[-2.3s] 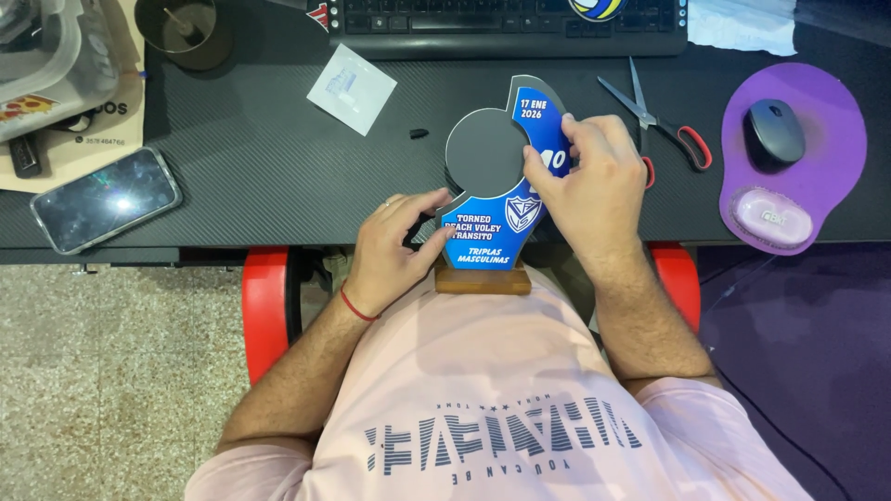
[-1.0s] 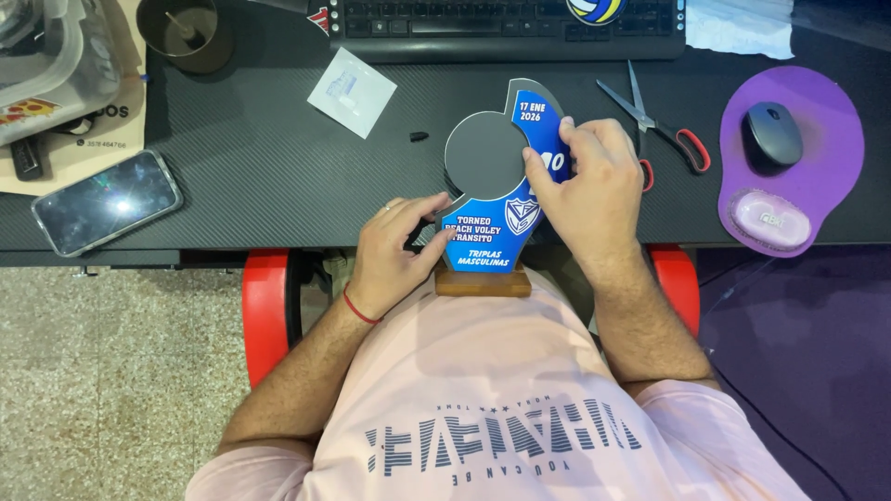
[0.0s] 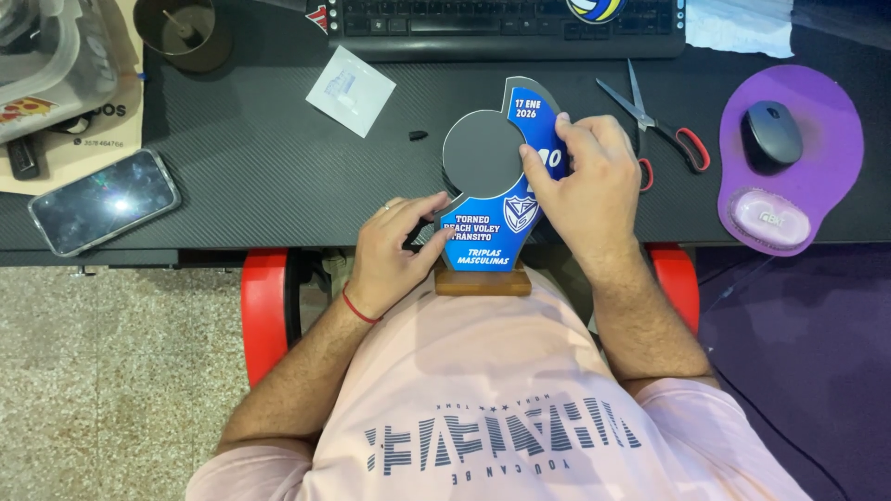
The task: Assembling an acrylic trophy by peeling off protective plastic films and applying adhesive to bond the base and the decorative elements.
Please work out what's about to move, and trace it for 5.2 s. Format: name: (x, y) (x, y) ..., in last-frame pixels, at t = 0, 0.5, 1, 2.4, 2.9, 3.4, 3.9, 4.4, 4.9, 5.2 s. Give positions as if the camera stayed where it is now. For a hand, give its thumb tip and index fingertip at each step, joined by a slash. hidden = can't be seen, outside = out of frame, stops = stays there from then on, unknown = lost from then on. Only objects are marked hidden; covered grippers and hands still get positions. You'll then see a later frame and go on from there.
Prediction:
blue acrylic trophy with wooden base: (494, 202) (494, 202) (493, 202) (497, 201) (498, 200) (499, 202) (501, 202) (508, 187) (535, 147) (525, 122)
left hand: (451, 228)/(446, 195) (450, 228)/(445, 197) (450, 228)/(445, 197) (452, 228)/(446, 193) (453, 214)/(447, 175) (527, 132)/(523, 76) (524, 125)/(523, 108) (504, 217)/(475, 161) (497, 184)/(488, 164) (498, 189)/(478, 157)
right hand: (527, 142)/(558, 126) (526, 141)/(556, 126) (526, 141)/(555, 126) (534, 175)/(536, 164) (534, 174)/(538, 168) (537, 179)/(538, 171) (533, 179)/(538, 174) (546, 162)/(550, 149) (512, 198)/(514, 175) (516, 183)/(524, 158)

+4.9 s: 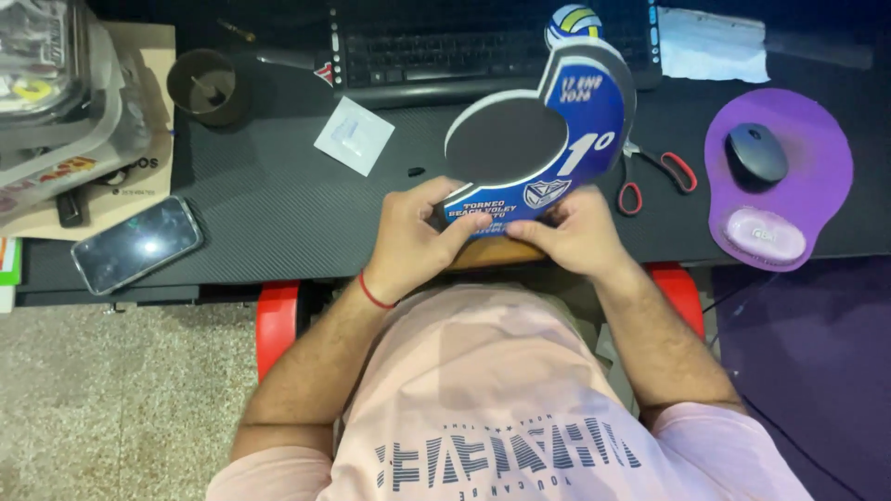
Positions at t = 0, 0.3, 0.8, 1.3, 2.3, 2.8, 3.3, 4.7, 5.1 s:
blue acrylic trophy with wooden base: (521, 178) (511, 156) (515, 159) (516, 175) (523, 201) (520, 199) (519, 200) (519, 212) (501, 223)
left hand: (486, 213)/(477, 195) (490, 217)/(470, 189) (500, 242)/(481, 195) (495, 251)/(475, 189) (497, 224)/(490, 206) (494, 224)/(488, 210) (491, 224)/(485, 211) (489, 240)/(478, 223) (485, 278)/(475, 262)
right hand: (504, 226)/(505, 204) (508, 211)/(514, 188) (502, 238)/(504, 202) (502, 249)/(499, 210) (559, 199)/(575, 109) (550, 201)/(553, 139) (556, 201)/(561, 184) (504, 238)/(518, 206) (521, 339)/(533, 291)

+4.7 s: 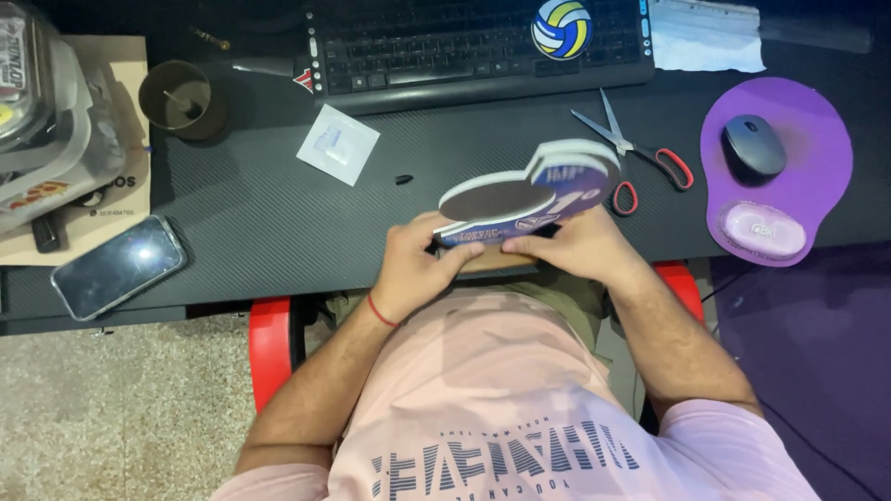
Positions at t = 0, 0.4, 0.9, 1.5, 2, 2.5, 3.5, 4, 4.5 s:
blue acrylic trophy with wooden base: (512, 216) (496, 229) (483, 231) (482, 209) stops
volleyball disc with white back: (561, 29) (561, 29) (561, 29) (561, 29) (561, 29) (555, 14) (399, 165) (403, 167) (434, 192)
small glue tube: hidden hidden hidden hidden hidden outside outside outside (515, 77)
left hand: (481, 247)/(470, 230) (478, 288)/(468, 270) (450, 300)/(415, 240) (463, 299)/(459, 266) (472, 304)/(457, 262) (469, 292)/(438, 228) (410, 207)/(374, 127) (429, 212)/(379, 142) (455, 236)/(416, 164)
right hand: (498, 244)/(511, 210) (517, 350)/(528, 300) (505, 314)/(506, 301) (494, 289)/(493, 273) (552, 163)/(572, 152) (540, 59)/outside outside outside (525, 83)/(518, 64)

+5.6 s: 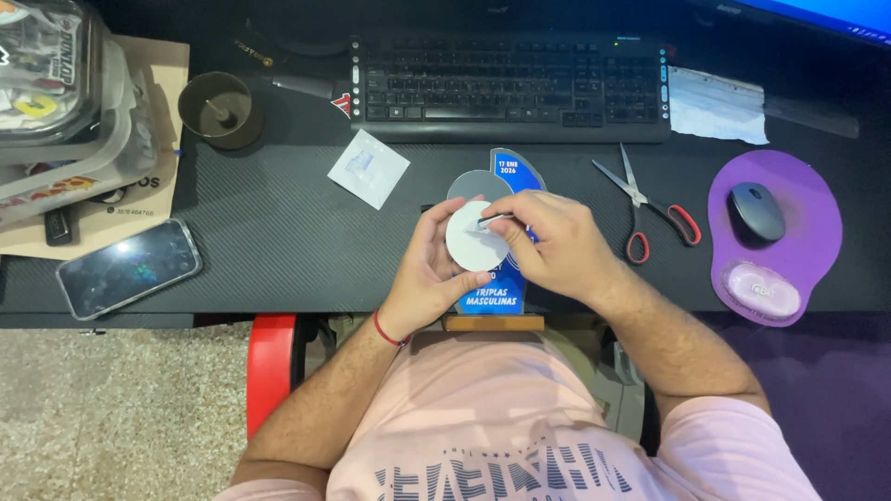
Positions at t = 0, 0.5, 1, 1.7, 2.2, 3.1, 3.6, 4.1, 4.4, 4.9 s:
volleyball disc with white back: (476, 237) (476, 236) (473, 234) (472, 233) (480, 239) (492, 258) stops
small glue tube: (493, 220) (494, 215) (509, 224) (542, 231) (545, 236) (575, 216) (557, 227) (545, 245) stops
small black glue cap: (426, 207) (426, 207) (426, 207) (426, 207) (426, 207) (426, 207) (430, 207) (511, 205) (538, 228) (549, 235)
left hand: (491, 278)/(463, 201) (492, 279)/(462, 203) (488, 276)/(457, 203) (489, 276)/(453, 202) (486, 280)/(462, 203) (493, 301)/(481, 225) (428, 211)/(428, 204) (507, 208)/(523, 199) (541, 225)/(548, 215) (545, 227)/(564, 225)
right hand: (493, 215)/(485, 215) (490, 217)/(488, 217) (504, 223)/(502, 223) (541, 231)/(536, 226) (543, 233)/(539, 228) (577, 235)/(590, 222) (551, 241)/(546, 219) (531, 263)/(541, 241) (530, 259)/(542, 237) (533, 251)/(543, 232)

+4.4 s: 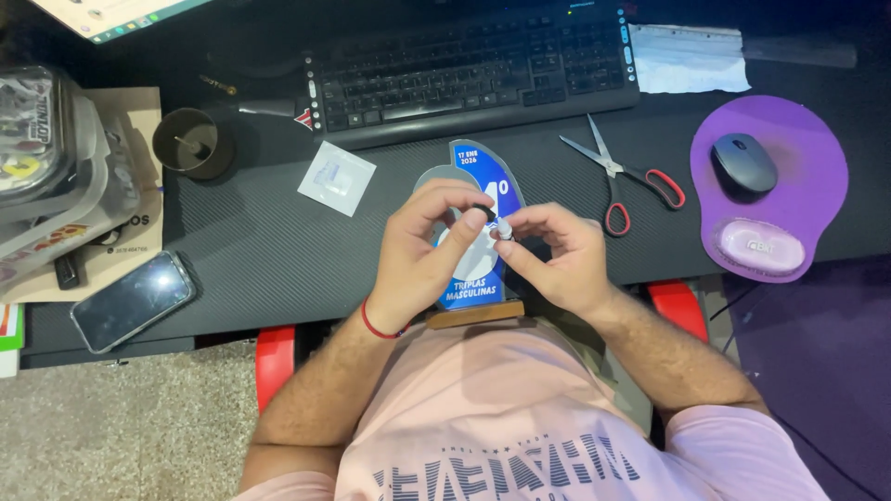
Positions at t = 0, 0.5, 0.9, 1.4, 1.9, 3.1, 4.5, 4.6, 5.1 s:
volleyball disc with white back: (473, 257) (473, 257) (473, 257) (473, 257) (473, 257) (468, 249) (463, 182) (455, 184) (452, 195)
small glue tube: (503, 230) (502, 230) (500, 236) (509, 271) outside outside hidden hidden hidden
small black glue cap: (483, 214) (496, 220) (497, 225) (503, 247) hidden hidden hidden hidden hidden
left hand: (483, 210)/(493, 199) (491, 212)/(509, 207) (498, 214)/(511, 187) (499, 236)/(509, 193) (419, 179)/(423, 167) (461, 276)/(442, 185) (424, 212)/(397, 166) (409, 204)/(389, 164) (456, 331)/(453, 299)
right hand: (495, 245)/(505, 221) (497, 237)/(505, 217) (497, 240)/(488, 228) (510, 275)/(479, 257) outside (504, 21)/outside (474, 222)/(462, 163) (467, 214)/(456, 166) (463, 217)/(453, 180)

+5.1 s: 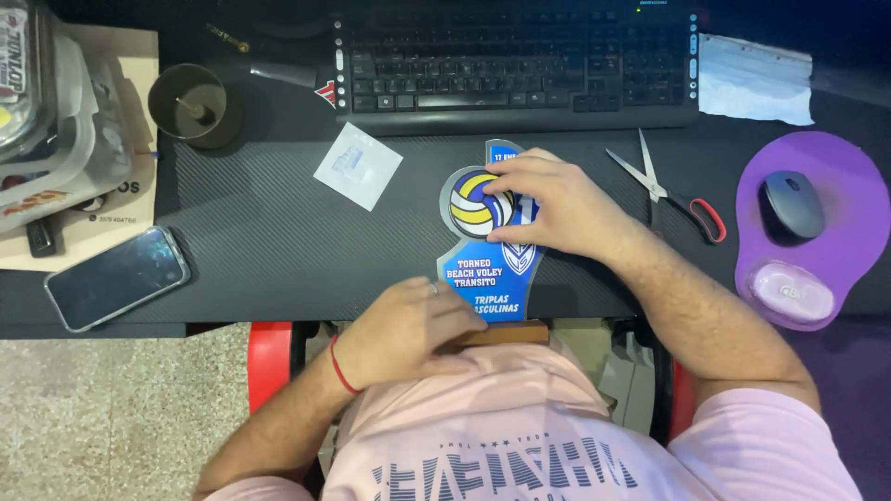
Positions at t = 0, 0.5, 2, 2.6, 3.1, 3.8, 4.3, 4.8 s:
left hand: (482, 368)/(478, 326) (456, 262)/(445, 229) (405, 205)/(410, 198) (441, 230)/(453, 222) (444, 232)/(454, 221) (443, 229)/(452, 224) (441, 229)/(452, 223) (445, 223)/(453, 224)
right hand: (493, 232)/(488, 191) (488, 234)/(485, 201) (488, 233)/(485, 203) (487, 232)/(483, 202) (487, 232)/(484, 204) (531, 173)/(522, 147) (499, 226)/(491, 182) (494, 231)/(487, 178)

